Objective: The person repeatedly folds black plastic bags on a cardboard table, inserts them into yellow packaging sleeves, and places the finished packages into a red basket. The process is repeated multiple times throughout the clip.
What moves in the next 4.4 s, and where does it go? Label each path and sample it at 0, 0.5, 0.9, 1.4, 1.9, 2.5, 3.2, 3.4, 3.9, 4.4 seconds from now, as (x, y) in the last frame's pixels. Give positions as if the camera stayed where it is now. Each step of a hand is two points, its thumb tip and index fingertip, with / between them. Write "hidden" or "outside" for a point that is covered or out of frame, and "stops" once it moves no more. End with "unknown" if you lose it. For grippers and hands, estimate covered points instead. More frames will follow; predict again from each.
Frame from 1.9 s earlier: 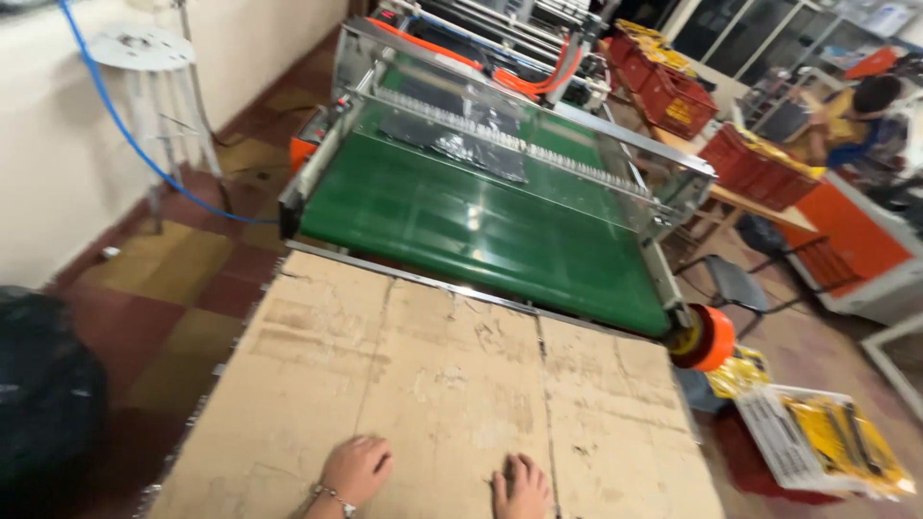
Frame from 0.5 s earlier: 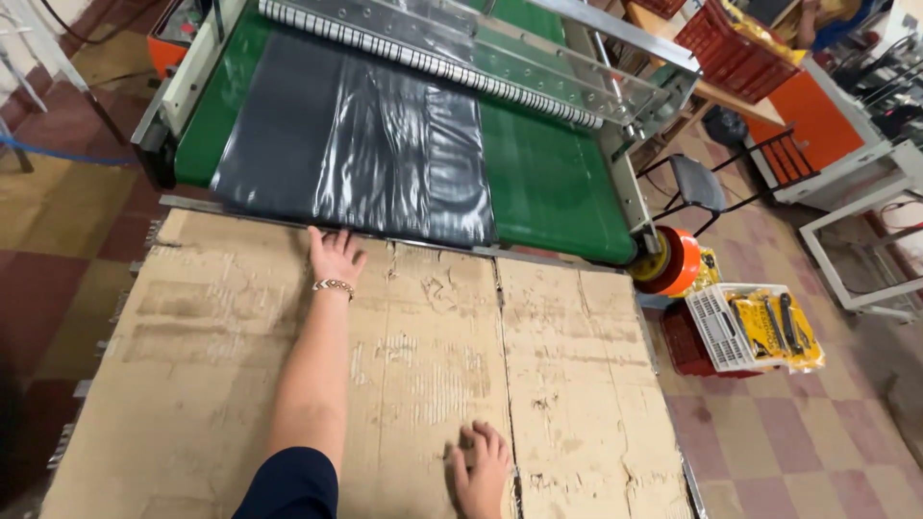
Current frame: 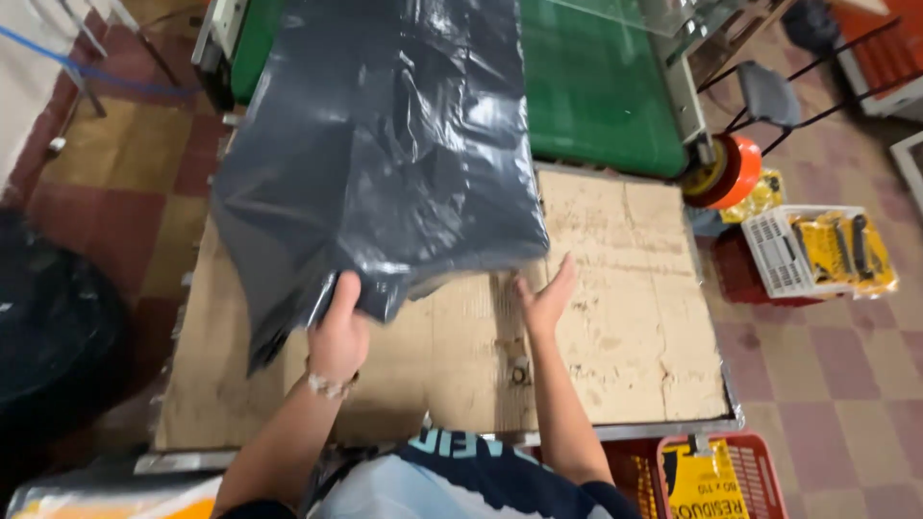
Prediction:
black plastic bags: (387, 151) (376, 294) (379, 249) (379, 275) (401, 269) (396, 266) (410, 261) (407, 263) (414, 277) (396, 264)
left hand: (359, 288)/(345, 281) (333, 122)/(312, 83) (254, 306)/(221, 317) (222, 391)/(206, 398) (423, 285)/(416, 249) (402, 205)/(403, 198) (265, 212)/(255, 203) (342, 211)/(327, 179) (291, 177)/(284, 172) (267, 324)/(268, 325)
right hand: (522, 283)/(566, 252) (578, 353)/(587, 355) (542, 323)/(544, 326) (551, 377)/(560, 384) (457, 263)/(462, 239) (501, 187)/(518, 167) (530, 265)/(520, 245) (495, 252)/(496, 225) (524, 211)/(528, 205) (552, 353)/(550, 345)

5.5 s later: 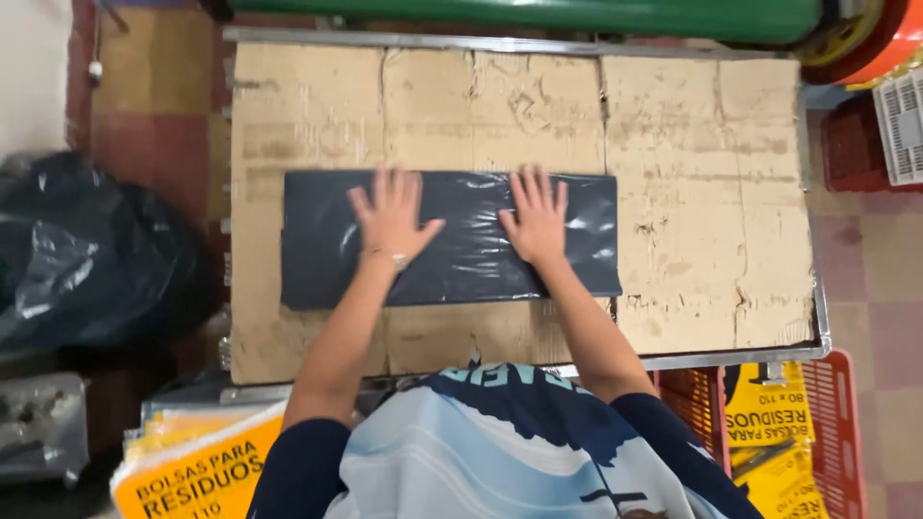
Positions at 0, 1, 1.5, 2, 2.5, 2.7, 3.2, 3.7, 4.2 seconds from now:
black plastic bags: (450, 238) (521, 244) (534, 259) (513, 291) (431, 241) (428, 238) (432, 245) (398, 279) (504, 230)
yellow printed packaging sleeve: (202, 487) (202, 487) (202, 487) (202, 487) (210, 511) (219, 509) (225, 516) (150, 366) (407, 210)
left hand: (441, 227)/(418, 176) (442, 237)/(440, 253) (471, 243)/(452, 242) (499, 278)/(497, 263) (321, 448)/(309, 449) (332, 448)/(315, 453) (290, 470)/(295, 465) (281, 317)/(280, 310) (446, 310)/(440, 277)
right hand: (499, 210)/(510, 173) (521, 305)/(508, 308) (537, 329)/(545, 326) (563, 256)/(565, 233) (482, 236)/(487, 238) (482, 234)/(487, 239) (483, 238)/(488, 241) (453, 271)/(456, 266) (518, 249)/(521, 247)

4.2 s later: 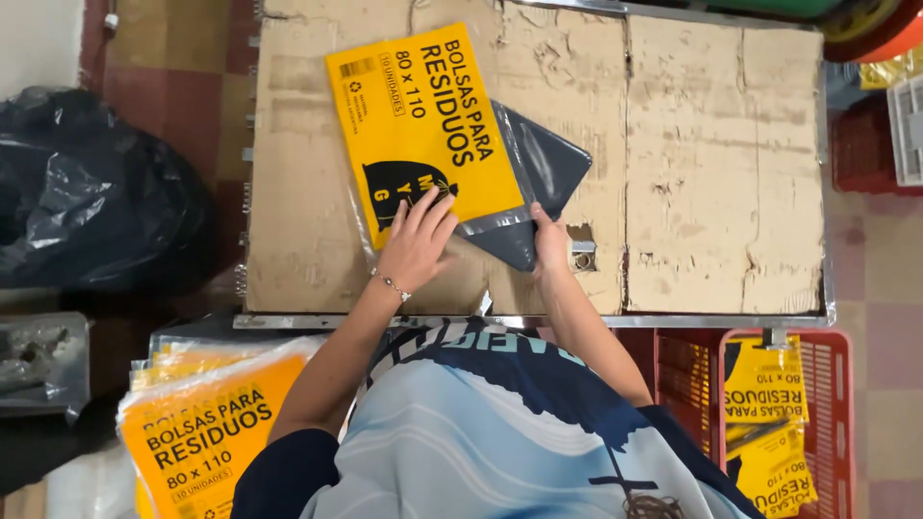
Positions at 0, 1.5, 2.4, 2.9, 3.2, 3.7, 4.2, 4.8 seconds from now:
black plastic bags: (516, 180) (524, 222) (462, 256) (505, 144) (560, 189) (671, 278) (817, 396) (711, 429)
yellow printed packaging sleeve: (425, 137) (438, 81) (468, 137) (522, 121) (525, 140) (597, 207) outside (783, 466)
left hand: (455, 254)/(452, 219) (413, 201)/(404, 192) (389, 259)/(401, 228) (420, 213)/(436, 191) (455, 256)/(472, 245) (473, 295)/(483, 292) (487, 281)/(494, 282) (475, 277)/(481, 279)
right hand: (529, 200)/(531, 200) (559, 256)/(551, 260) (530, 230)/(534, 240) (567, 221)/(562, 231) (506, 256)/(478, 269) (563, 260)/(542, 249) outside/(919, 469) (833, 478)/(814, 469)

